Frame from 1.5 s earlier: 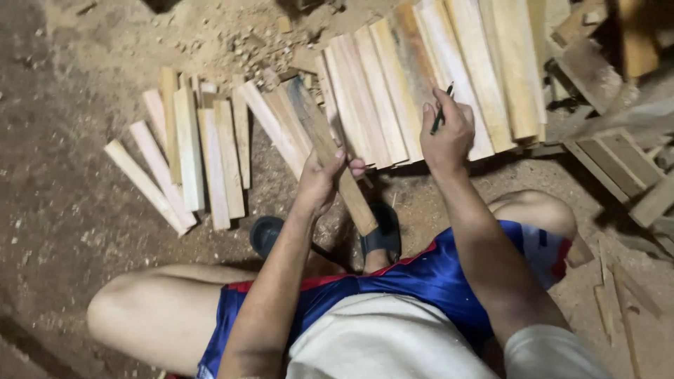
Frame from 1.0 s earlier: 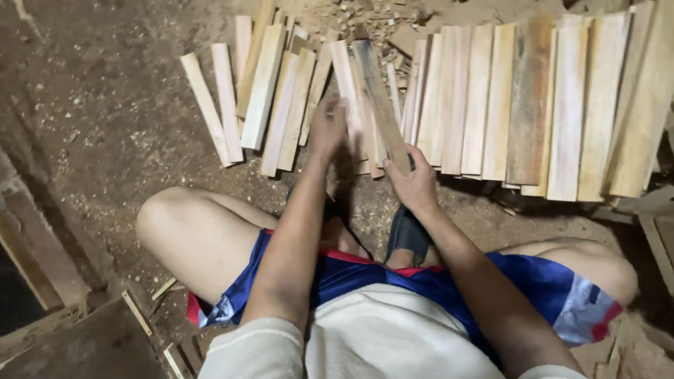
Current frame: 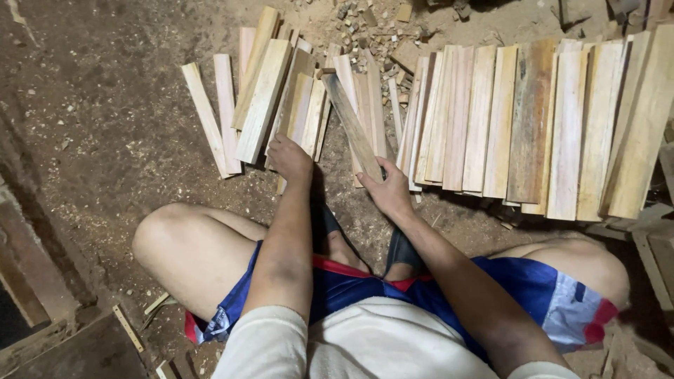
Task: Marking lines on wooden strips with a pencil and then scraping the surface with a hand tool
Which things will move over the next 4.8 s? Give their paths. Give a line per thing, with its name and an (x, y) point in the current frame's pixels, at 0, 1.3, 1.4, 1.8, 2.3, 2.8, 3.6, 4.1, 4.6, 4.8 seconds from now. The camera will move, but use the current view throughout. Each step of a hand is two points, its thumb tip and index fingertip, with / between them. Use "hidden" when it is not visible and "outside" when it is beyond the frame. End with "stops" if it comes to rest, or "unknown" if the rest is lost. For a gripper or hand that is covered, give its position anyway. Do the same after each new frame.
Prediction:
dark-stained wooden template with end stop: (353, 126) (338, 150) (338, 150) (337, 149) (378, 178) (358, 164) (343, 145) (388, 121) (351, 162) (351, 163)
dark green pencil: hidden (402, 191) (403, 190) (405, 190) (415, 163) (425, 185) (442, 186) (443, 193) (417, 207) (418, 208)
pale pink wooden strip with yellow edge: (294, 118) (344, 139) (343, 139) (343, 138) (383, 165) (365, 150) (353, 135) (360, 142) stops
left hand: (283, 140)/(284, 141) (382, 179)/(374, 144) (381, 178)/(372, 143) (381, 175)/(371, 144) (403, 219)/(406, 196) (401, 204)/(396, 164) (380, 173)/(366, 131) (386, 181)/(385, 152) (390, 193)/(389, 142) (390, 191)/(389, 143)
right hand: (355, 178)/(370, 161) (375, 196)/(390, 175) (377, 197)/(391, 178) (380, 194)/(394, 176) (414, 143)/(386, 139) (416, 164)/(395, 167) (409, 191)/(427, 170) (406, 193)/(432, 173) (391, 211)/(404, 192) (392, 211)/(405, 192)

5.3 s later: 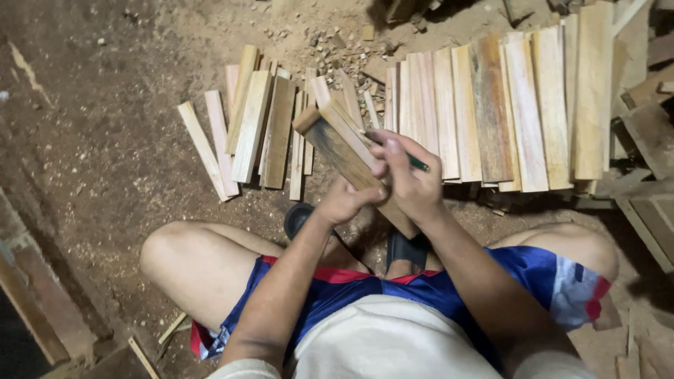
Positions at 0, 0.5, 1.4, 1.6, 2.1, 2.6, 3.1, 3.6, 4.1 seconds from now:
dark-stained wooden template with end stop: (356, 172) (333, 161) (365, 148) (404, 140) (471, 142) (377, 130) (350, 127) (360, 122) (368, 95)
dark green pencil: (400, 153) (402, 174) (423, 174) (478, 163) (537, 142) (411, 176) (383, 167) (387, 163) (404, 156)
pale pink wooden strip with yellow edge: (363, 151) (338, 141) (369, 130) (438, 107) (519, 104) (517, 110) stops
wide pale pink wooden strip: (320, 92) (320, 92) (320, 92) (320, 92) (320, 92) (320, 92) (333, 132) (329, 129) (309, 128)
left hand: (384, 199)/(384, 171) (367, 181)/(363, 141) (390, 163)/(387, 136) (424, 130)/(415, 123) (487, 140)/(481, 132) (371, 120)/(370, 125) (349, 167)/(338, 163) (335, 167)/(330, 158) (327, 135)/(322, 115)
right hand: (388, 140)/(373, 132) (389, 164)/(376, 166) (409, 171)/(412, 153) (466, 153)/(467, 146) (525, 143)/(535, 132) (383, 182)/(400, 162) (355, 171)/(372, 157) (358, 164)/(375, 152) (371, 162)/(391, 137)

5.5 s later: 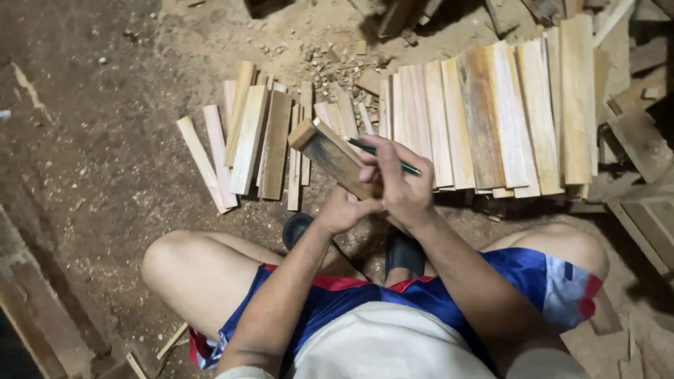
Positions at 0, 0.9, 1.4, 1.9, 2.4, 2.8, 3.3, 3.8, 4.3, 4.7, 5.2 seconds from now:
dark-stained wooden template with end stop: (353, 174) (304, 155) (318, 155) (322, 158) (323, 161) (359, 185) (320, 162) (304, 152) (398, 141) (461, 148) (414, 130)
dark green pencil: (384, 157) (421, 186) (394, 186) (388, 198) (392, 199) (381, 155) (400, 187) (425, 194) (459, 170) (539, 152) (458, 173)
wide pale pink wooden strip: (353, 154) (309, 143) (323, 143) (331, 141) (331, 143) (363, 156) (327, 143) (313, 133) (406, 114) (516, 117) (520, 118)
left hand: (385, 209)/(383, 182) (340, 170)/(327, 142) (348, 167)/(336, 141) (357, 179)/(347, 139) (359, 182)/(352, 140) (383, 214)/(385, 190) (358, 176)/(348, 133) (333, 161)/(321, 121) (410, 139)/(402, 137) (475, 146)/(463, 138) (425, 144)/(417, 137)
right hand: (379, 143)/(361, 139) (411, 173)/(399, 181) (366, 202)/(380, 171) (368, 205)/(375, 184) (372, 202)/(381, 183) (373, 144)/(358, 139) (388, 176)/(377, 174) (417, 182)/(407, 190) (444, 158)/(447, 150) (527, 150)/(537, 137) (427, 180)/(453, 154)

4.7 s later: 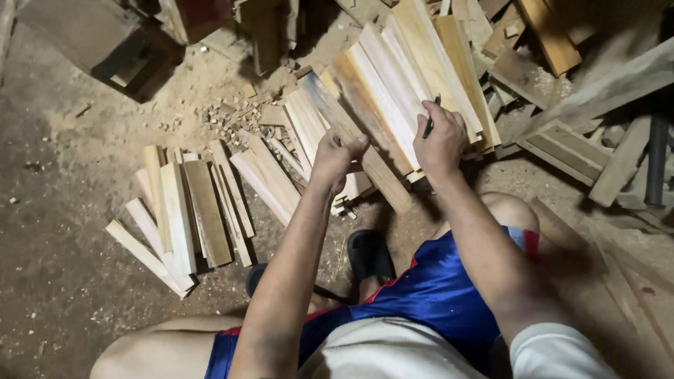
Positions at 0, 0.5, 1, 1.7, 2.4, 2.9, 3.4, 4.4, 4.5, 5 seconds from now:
dark-stained wooden template with end stop: (358, 142) (307, 143) (264, 171) (270, 165) (275, 149) (248, 144) (212, 222) (231, 222) (255, 215) (213, 228)
dark green pencil: (431, 117) (362, 168) (309, 195) (312, 192) (316, 182) (305, 191) (289, 221) (282, 208) (256, 208) (292, 211)
orange-tan wooden strip: (265, 187) (265, 187) (265, 187) (249, 189) (221, 183) (172, 233) (162, 241) (184, 235) (214, 218) (161, 241)
left hand: (367, 137)/(358, 131) (324, 152)/(317, 146) (277, 206)/(279, 207) (277, 208)/(284, 211) (276, 202)/(274, 191) (233, 213)/(230, 191) (251, 228)/(240, 207) (279, 231)/(265, 208) (300, 238)/(286, 214) (258, 234)/(246, 203)
right hand: (421, 118)/(423, 103) (337, 187)/(352, 152) (284, 212)/(293, 191) (287, 206)/(299, 187) (292, 187)/(306, 175) (280, 203)/(292, 171) (279, 238)/(267, 216) (267, 201)/(258, 192) (238, 199)/(230, 199) (268, 203)/(263, 214)

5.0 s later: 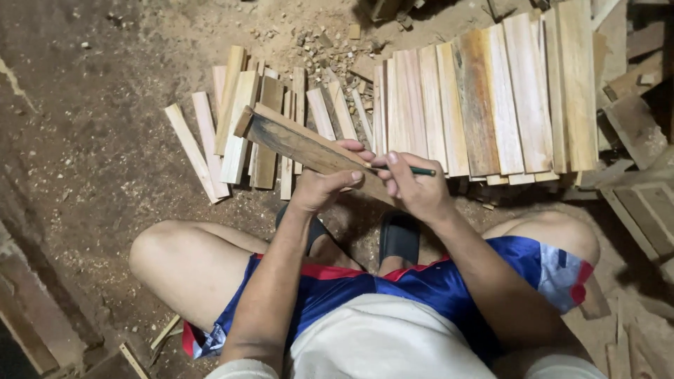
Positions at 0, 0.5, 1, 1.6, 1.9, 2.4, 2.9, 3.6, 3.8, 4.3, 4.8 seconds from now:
dark-stained wooden template with end stop: (319, 156) (313, 147) (320, 159) (320, 159) (343, 176) (324, 164) (309, 154) (375, 146) (429, 125) (474, 136) (392, 119)
dark green pencil: (405, 169) (414, 178) (395, 190) (396, 193) (408, 161) (407, 175) (419, 177) (440, 177) (507, 163) (564, 141) (433, 163)
orange-tan wooden strip: (321, 141) (318, 134) (327, 139) (326, 140) (348, 149) (326, 140) (312, 135) (385, 125) (478, 94) (547, 102) (545, 91)
left hand: (362, 178)/(358, 145) (342, 159)/(331, 131) (357, 179)/(354, 136) (353, 176)/(349, 140) (380, 194)/(377, 164) (360, 181)/(357, 143) (341, 169)/(336, 131) (393, 152)/(379, 144) (455, 129)/(440, 119) (499, 142)/(488, 132) (408, 135)/(401, 128)
right hand: (387, 152)/(373, 162) (384, 181)/(392, 161) (372, 194)/(376, 174) (373, 199)/(377, 176) (394, 150)/(379, 140) (391, 170)/(381, 174) (404, 168)/(392, 170) (423, 166)/(424, 157) (498, 144)/(499, 141) (551, 130)/(564, 126) (401, 173)/(430, 144)

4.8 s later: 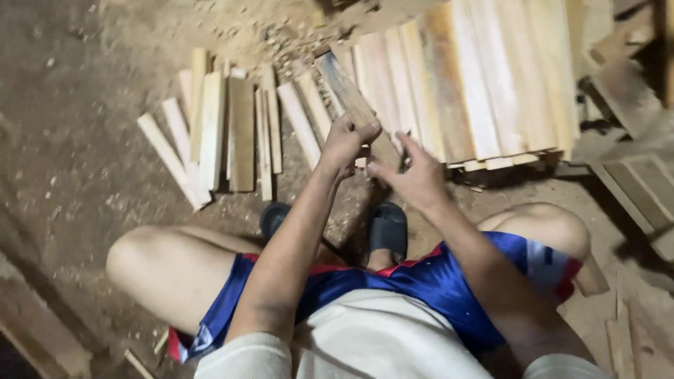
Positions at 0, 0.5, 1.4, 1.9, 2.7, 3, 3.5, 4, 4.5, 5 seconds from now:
dark-stained wooden template with end stop: (358, 111) (320, 130) (322, 101) (321, 90) (276, 153) (278, 153) (300, 160) (262, 160) (246, 158) (273, 155)
dark green pencil: (404, 154) (354, 160) (360, 148) (368, 149) (349, 179) (349, 179) (335, 168) (356, 165) (397, 165) (351, 184)
pinkish-beige wooden strip: (300, 126) (306, 136) (278, 129) (256, 143) (276, 140) (278, 139) (299, 142) (262, 143) (250, 143) (277, 134)
left hand: (377, 125)/(371, 119) (314, 162)/(307, 167) (296, 127)/(298, 124) (282, 154)/(279, 117) (307, 168)/(300, 142) (306, 168)/(298, 142) (334, 189)/(328, 163) (299, 177)/(290, 147) (268, 160)/(253, 133) (308, 174)/(299, 128)
right hand: (370, 168)/(400, 133) (329, 175)/(342, 154) (332, 157)/(349, 134) (334, 158)/(354, 124) (332, 188)/(330, 165) (334, 187)/(332, 166) (315, 153)/(303, 146) (340, 154)/(330, 160) (380, 153)/(372, 159) (330, 189)/(332, 168)

